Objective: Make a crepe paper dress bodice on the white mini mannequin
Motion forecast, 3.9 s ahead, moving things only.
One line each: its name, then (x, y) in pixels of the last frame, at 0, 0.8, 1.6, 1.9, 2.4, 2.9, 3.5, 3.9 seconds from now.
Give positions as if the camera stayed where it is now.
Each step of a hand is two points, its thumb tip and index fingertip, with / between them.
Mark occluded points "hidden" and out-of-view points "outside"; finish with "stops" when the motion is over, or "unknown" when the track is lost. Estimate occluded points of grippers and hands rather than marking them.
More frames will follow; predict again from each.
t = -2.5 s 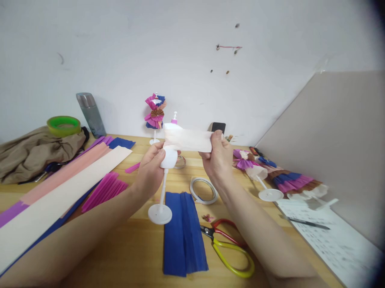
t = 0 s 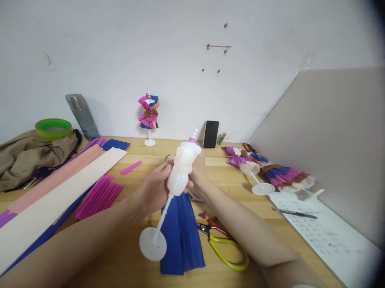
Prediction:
white mini mannequin: (177, 183) (152, 154) (121, 129) (152, 151) (157, 153) (171, 159) (161, 158) (162, 156)
short cream crepe paper strip: (184, 160) (179, 145) (164, 166) (164, 169) (159, 186) (157, 186) (154, 186) (155, 180)
long cream crepe paper sheet: (60, 200) (60, 200) (60, 200) (60, 200) (60, 200) (60, 200) (30, 219) (16, 227)
peach crepe paper sheet: (59, 176) (59, 176) (59, 176) (59, 176) (59, 176) (59, 176) (59, 176) (87, 160)
left hand: (180, 162)/(183, 165) (161, 156)/(158, 140) (133, 130)/(132, 121) (160, 156)/(161, 148) (163, 156)/(164, 149) (172, 161)/(169, 144) unknown

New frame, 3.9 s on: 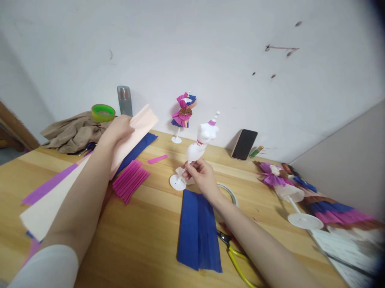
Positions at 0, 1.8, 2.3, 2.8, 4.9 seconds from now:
white mini mannequin: (194, 153) (198, 153) (196, 154) (195, 154) (202, 146)
short cream crepe paper strip: (183, 174) hidden hidden hidden (197, 179)
long cream crepe paper sheet: (75, 180) hidden hidden (130, 200) (74, 171)
peach crepe paper sheet: (128, 142) hidden hidden (156, 176) (137, 191)
right hand: (183, 163)/(185, 166) (186, 162)/(187, 164) (185, 164)/(187, 165) (185, 164)/(186, 165) (160, 194)/(154, 195)

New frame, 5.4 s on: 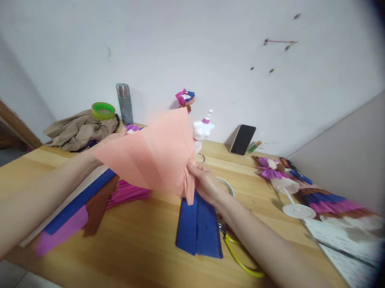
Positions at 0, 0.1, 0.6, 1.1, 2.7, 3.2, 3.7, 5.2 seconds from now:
peach crepe paper sheet: (156, 152) (157, 152) (178, 154) (204, 152) (207, 172) (200, 168) (204, 182) (193, 140)
right hand: (186, 163)/(182, 171) (187, 163)/(181, 169) (200, 170)/(189, 162) (250, 148)/(225, 126) (274, 161)/(233, 158) unknown

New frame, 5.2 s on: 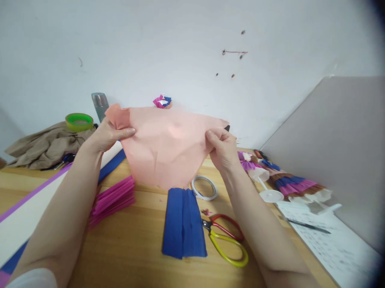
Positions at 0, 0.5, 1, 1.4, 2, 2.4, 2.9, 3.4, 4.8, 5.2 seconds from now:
left hand: (138, 131)/(136, 117) (137, 130)/(138, 117) (151, 140)/(152, 126) (147, 138)/(145, 127) (147, 137)/(148, 126) (140, 128)/(141, 120) (138, 126)/(139, 116) (140, 132)/(140, 120) stops
right hand: (206, 132)/(209, 136) (207, 129)/(207, 130) (205, 129)/(203, 133) (207, 123)/(206, 130) (205, 125)/(204, 133) (207, 127)/(207, 133) (208, 125)/(209, 131) (209, 126)/(209, 129) (204, 129)/(207, 133) (202, 130)/(206, 135)

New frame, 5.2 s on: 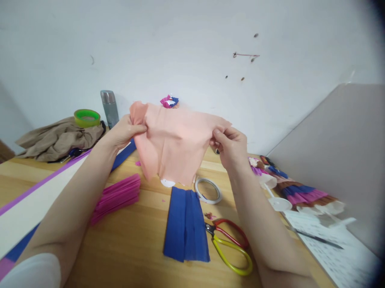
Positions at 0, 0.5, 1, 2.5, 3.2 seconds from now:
left hand: (149, 131)/(150, 119) (152, 127)/(145, 128) (155, 126)/(149, 127) (181, 148)/(179, 144) (175, 137)/(173, 136)
right hand: (211, 130)/(214, 136) (205, 135)/(207, 134) (204, 133)/(207, 134) (190, 140)/(201, 117) (181, 145)/(182, 138)

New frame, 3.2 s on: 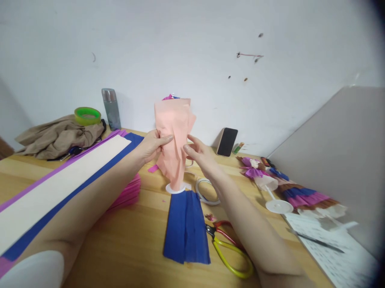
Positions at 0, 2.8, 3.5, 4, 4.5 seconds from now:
white mini mannequin: (176, 150) (177, 150) (199, 125) (192, 130) (170, 146)
peach crepe paper sheet: (174, 139) (172, 144) (102, 97) (107, 188) (104, 191)
left hand: (177, 137)/(175, 136) (161, 123)/(164, 124) (92, 56)/(103, 51) (131, 153)/(129, 158) (112, 145)/(113, 142)
right hand: (183, 145)/(184, 138) (172, 159)/(179, 162) (187, 150)/(189, 149) (181, 155)/(183, 154) (163, 169)/(166, 167)

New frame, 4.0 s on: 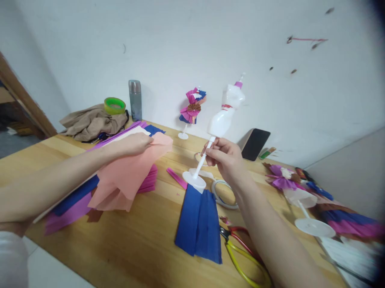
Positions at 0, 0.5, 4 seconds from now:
white mini mannequin: (219, 126) (191, 141) (193, 147)
peach crepe paper sheet: (129, 172) (127, 174) (115, 150)
left hand: (151, 143)/(148, 148) (134, 134)/(134, 131) (115, 179)/(114, 176)
right hand: (203, 151)/(205, 150) (182, 162)/(185, 161) (181, 163)/(182, 165)

